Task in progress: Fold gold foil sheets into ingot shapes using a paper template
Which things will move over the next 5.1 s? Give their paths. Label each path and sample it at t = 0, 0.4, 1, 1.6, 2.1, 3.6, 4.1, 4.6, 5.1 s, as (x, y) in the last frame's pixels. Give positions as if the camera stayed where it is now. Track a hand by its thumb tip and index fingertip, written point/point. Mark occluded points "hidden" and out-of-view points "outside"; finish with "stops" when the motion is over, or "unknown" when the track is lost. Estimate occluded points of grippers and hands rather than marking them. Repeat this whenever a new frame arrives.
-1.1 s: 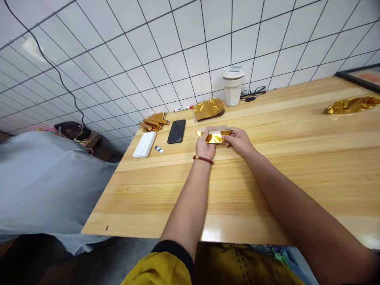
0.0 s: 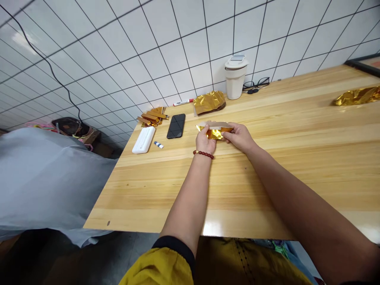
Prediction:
partly folded gold foil sheet: (216, 131) (216, 131) (215, 132) (216, 131) (217, 130) (220, 121) stops
left hand: (207, 125)/(208, 118) (208, 125)/(209, 119) (208, 125)/(209, 119) (208, 125)/(208, 118) (209, 125)/(209, 118) (219, 120)/(218, 120) (223, 122)/(220, 122) (226, 123)/(223, 123) (227, 124)/(224, 124)
right hand: (221, 135)/(219, 130) (221, 135)/(218, 131) (221, 135)/(219, 132) (220, 134)/(219, 131) (221, 134)/(219, 129) (225, 123)/(228, 125) (230, 117)/(233, 123) (233, 114)/(237, 124) (227, 119)/(233, 127)

